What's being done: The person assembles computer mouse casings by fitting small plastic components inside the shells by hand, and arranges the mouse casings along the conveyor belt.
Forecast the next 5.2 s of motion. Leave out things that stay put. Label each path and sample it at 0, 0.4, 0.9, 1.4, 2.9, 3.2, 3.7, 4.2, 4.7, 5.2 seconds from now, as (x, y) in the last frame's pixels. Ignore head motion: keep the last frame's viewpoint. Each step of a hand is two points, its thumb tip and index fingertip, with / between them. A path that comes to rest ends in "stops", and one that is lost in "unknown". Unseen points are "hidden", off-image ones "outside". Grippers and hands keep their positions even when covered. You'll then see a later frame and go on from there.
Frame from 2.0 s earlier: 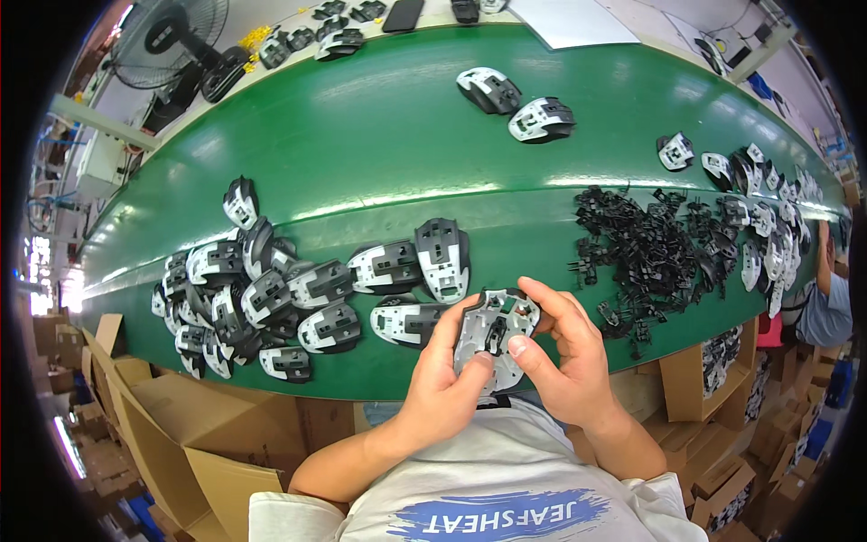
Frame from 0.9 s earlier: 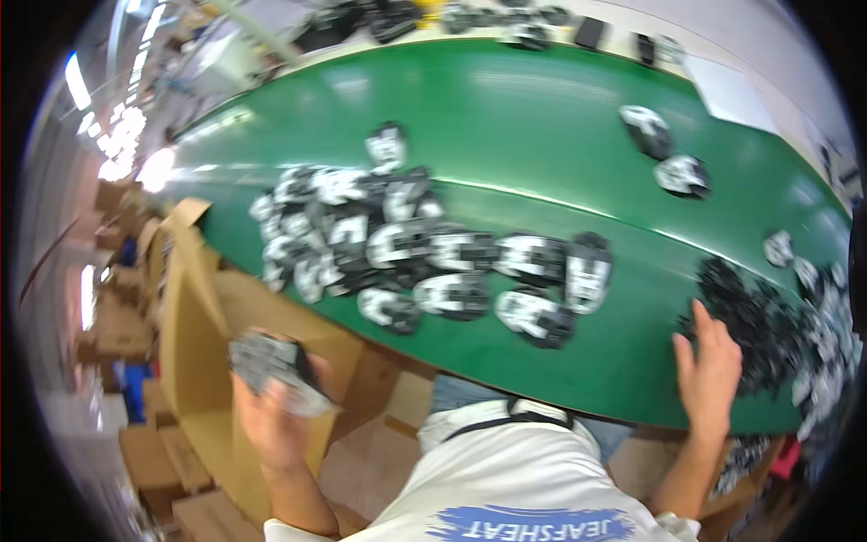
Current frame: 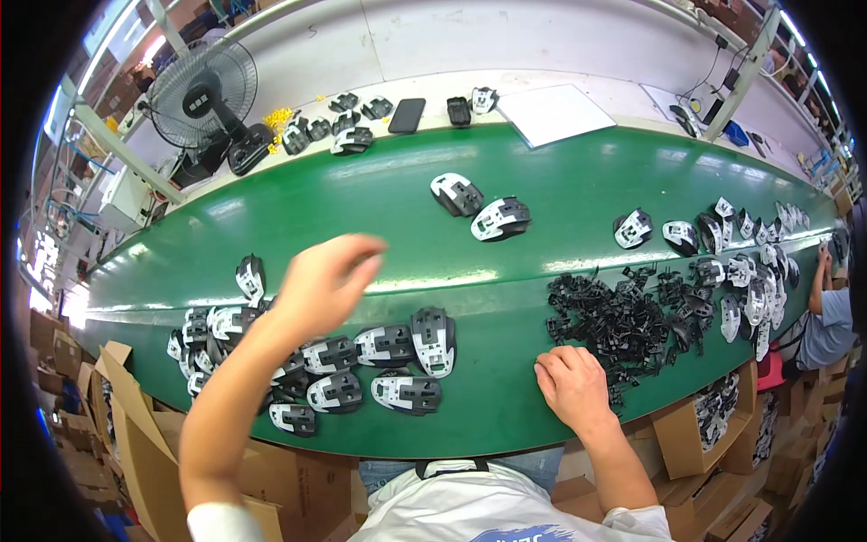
black and white mouse shell: (457, 194) (435, 199) (438, 362) (468, 385) (480, 395) (415, 430) (181, 506) hidden hidden hidden
black and white mouse shell: (500, 220) (500, 220) (500, 220) (500, 220) (500, 220) (500, 220) (500, 220) (500, 220) (439, 245) (431, 371)
small black plastic component: hidden (542, 398) (453, 367) (465, 377) (479, 394) (414, 424) hidden hidden hidden hidden
small black plastic component: hidden hidden hidden hidden hidden hidden (552, 324) (562, 347) (545, 386) (472, 411)
left hand: (360, 263)/(368, 239) (425, 206)/(443, 176) (389, 332)/(450, 304) (433, 365)/(477, 333) (462, 408)/(462, 370) (400, 446)/(386, 403) (177, 507)/(170, 496) (350, 264)/(355, 220) (423, 227)/(436, 224) (393, 359)/(448, 340)
right hand: (540, 368)/(542, 362) (543, 401)/(548, 395) (468, 376)/(476, 365) (474, 390)/(483, 380) (483, 409)/(498, 359) (501, 429)/(511, 369) (554, 339)/(562, 331) (564, 351)/(567, 341) (535, 395)/(536, 375) (467, 418)/(461, 389)

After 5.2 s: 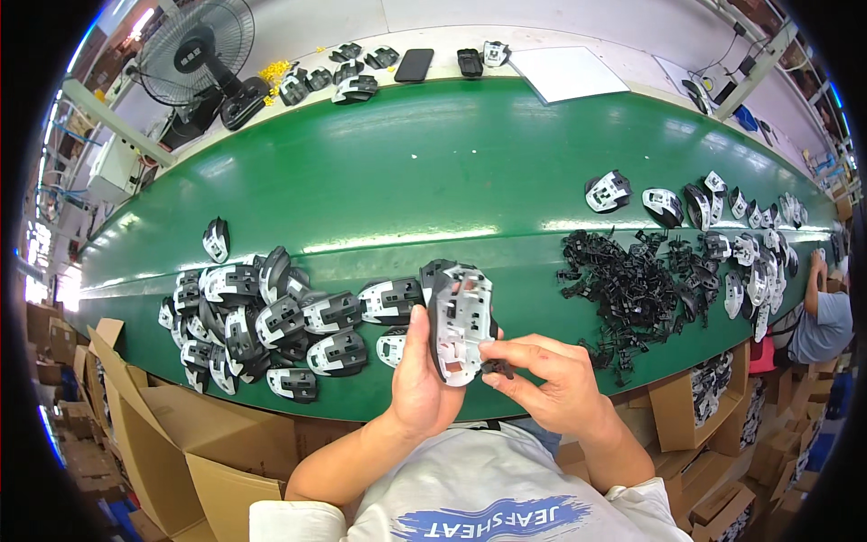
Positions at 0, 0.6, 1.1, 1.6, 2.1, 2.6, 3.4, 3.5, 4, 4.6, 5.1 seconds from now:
black and white mouse shell: (458, 321) (484, 355) (485, 359) (486, 356) (455, 338) (456, 381) (477, 383) (476, 381) (474, 378) (478, 382) (486, 387)
small black plastic component: (496, 367) (493, 366) (489, 375) (485, 384) (473, 406) (472, 382) (477, 382) (479, 378) (476, 377) (481, 386) (483, 390)
left hand: (411, 311)/(468, 292) (444, 334)/(491, 322) (447, 337)/(493, 326) (442, 331)/(489, 325) (402, 325)/(451, 302) (398, 361)/(455, 326) (425, 359)/(484, 337) (427, 357)/(486, 337) (432, 360)/(482, 338) (436, 370)/(477, 341) (443, 371)/(486, 350)
right hand: (489, 376)/(486, 343) (503, 387)/(489, 356) (508, 381)/(492, 353) (500, 394)/(488, 375) (488, 404)/(482, 388) (494, 387)/(491, 377) (502, 379)/(502, 372) (503, 374)/(501, 367) (498, 379)/(490, 370) (503, 382)/(494, 374) (505, 400)/(495, 392)

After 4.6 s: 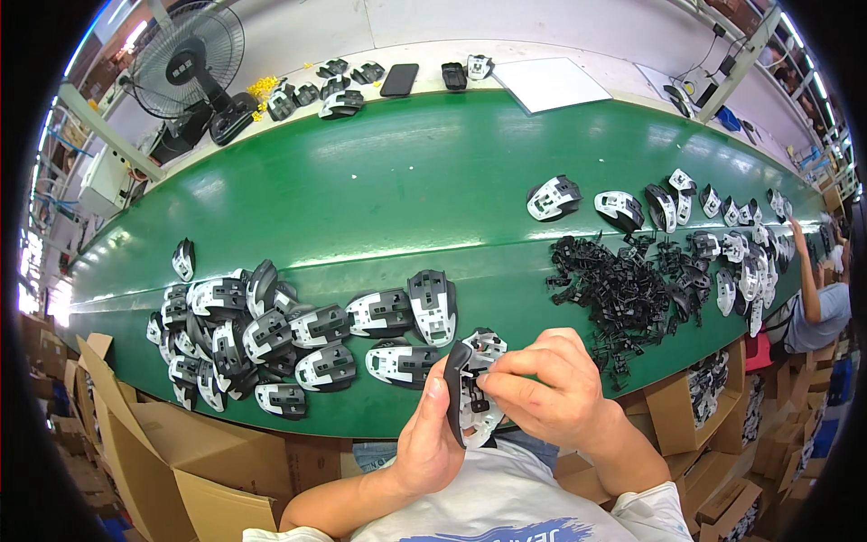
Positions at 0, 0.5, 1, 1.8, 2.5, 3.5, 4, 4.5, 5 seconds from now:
black and white mouse shell: (474, 386) (482, 390) (472, 395) (478, 385) (485, 395) (497, 407) (501, 417) (498, 421) (490, 420)
small black plastic component: (477, 393) (479, 397) (472, 392) (483, 379) (495, 393) (500, 402) (501, 413) (502, 424) (510, 426)
left hand: (430, 379)/(470, 349) (436, 380)/(480, 358) (425, 379)/(475, 353) (429, 369)/(479, 343) (433, 384)/(482, 349) (459, 388)/(502, 361) (465, 408)/(500, 373) (461, 411)/(502, 374) (444, 403)/(491, 370)
right hand: (498, 389)/(490, 380) (502, 407)/(491, 398) (495, 409)/(489, 406) (505, 400)/(504, 399) (515, 406)/(516, 407) (515, 424)/(515, 423) (517, 437)/(523, 443) (525, 425)/(530, 428) (523, 423)/(540, 424)

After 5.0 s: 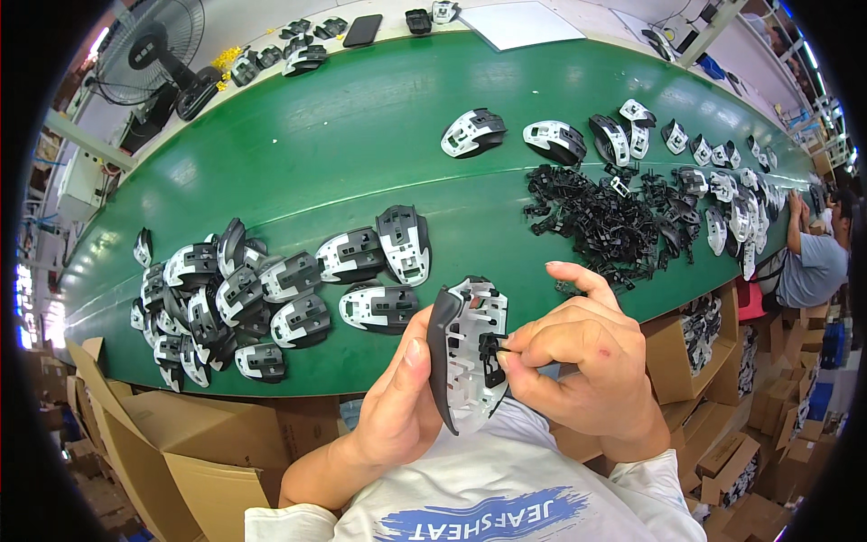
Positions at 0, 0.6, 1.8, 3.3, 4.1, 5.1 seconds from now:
black and white mouse shell: (469, 354) (471, 358) (478, 361) (443, 329) (453, 326) (166, 508)
small black plastic component: (490, 358) (489, 363) (474, 357) (442, 323) (451, 323) hidden
left hand: (412, 333)/(466, 298) (410, 336)/(471, 299) (418, 338)/(479, 306) (431, 344)/(423, 301) (441, 344)/(430, 306) (168, 515)/(151, 507)
right hand: (506, 355)/(524, 353) (502, 364)/(526, 376) (491, 369)/(507, 379) (461, 346)/(454, 271) (465, 337)/(465, 273) (568, 275)/(567, 265)

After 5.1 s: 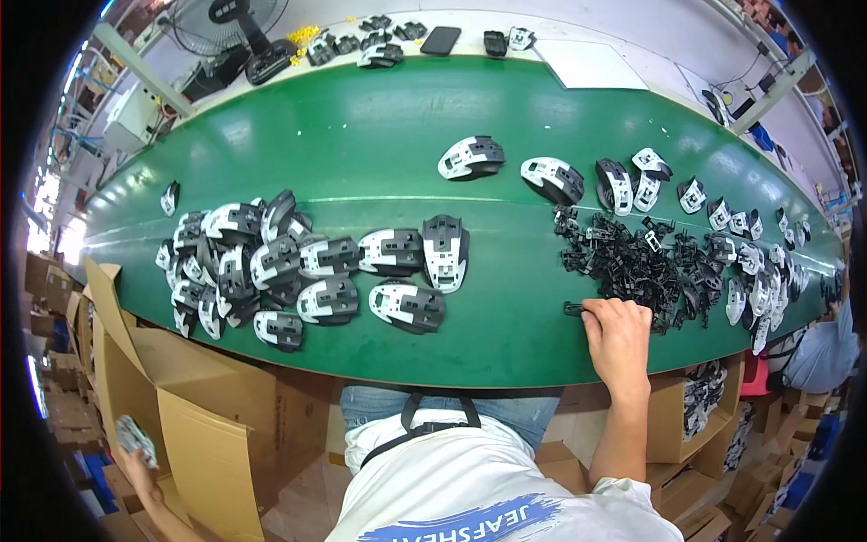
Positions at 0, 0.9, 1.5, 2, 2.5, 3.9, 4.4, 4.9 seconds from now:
black and white mouse shell: (470, 157) (471, 157) (449, 239) (440, 248) (447, 244) (454, 271) (479, 316) (489, 325)
small black plastic component: (574, 309) (512, 312) (437, 331) (448, 340) (459, 350) (461, 375) (485, 316) (486, 323)
left hand: (135, 447)/(120, 434) (454, 175)/(459, 128) (400, 213)/(429, 199) (386, 226)/(423, 210) (395, 232)/(442, 215) (392, 260)/(442, 230) (425, 302)/(481, 276) (454, 301)/(498, 287)
right hand: (590, 315)/(591, 305) (517, 322)/(518, 307) (451, 350)/(446, 325) (446, 361)/(447, 338) (463, 354)/(459, 334) (471, 388)/(469, 374) (493, 327)/(506, 321) (505, 331)/(510, 325)

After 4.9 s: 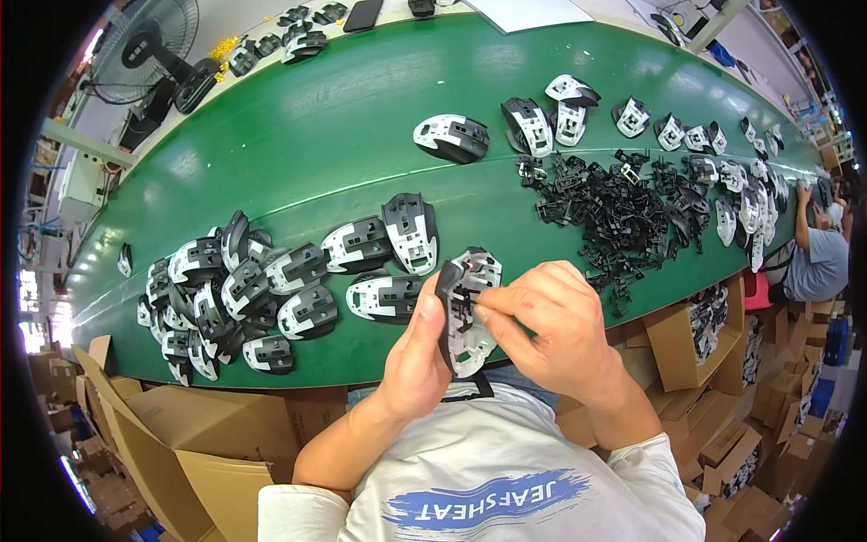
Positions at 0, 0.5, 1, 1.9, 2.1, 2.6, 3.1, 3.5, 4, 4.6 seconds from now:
black and white mouse shell: (467, 310) (466, 325) (467, 318) (452, 313) (411, 350) (182, 514) hidden hidden hidden hidden
black and white mouse shell: (385, 298) (385, 298) (385, 298) (385, 298) (385, 298) (385, 298) (385, 298) (398, 299) (412, 332) (427, 337)
small black plastic component: (463, 308) (465, 318) (466, 313) (452, 312) (409, 345) hidden hidden hidden hidden hidden
small black plastic component: hidden hidden hidden hidden hidden hidden (516, 240) (518, 260) (504, 289) (431, 430)
small black plastic component: hidden hidden hidden hidden hidden hidden (515, 228) (500, 246) stops
left hand: (423, 293)/(470, 262) (410, 302)/(469, 275) (454, 332)/(450, 282) (438, 335)/(431, 290) (402, 367)/(380, 312) (178, 519)/(164, 510) (264, 475)/(232, 461) (396, 324)/(394, 269) (430, 354)/(399, 303) (389, 330)/(432, 312)
right hand: (487, 311)/(490, 305) (498, 316)/(500, 274) (479, 317)/(483, 259) (460, 331)/(470, 257) (457, 379)/(440, 286) (536, 184)/(536, 172) (532, 252)/(535, 243) (538, 282)/(536, 262) (517, 295)/(518, 286) (460, 424)/(441, 425)

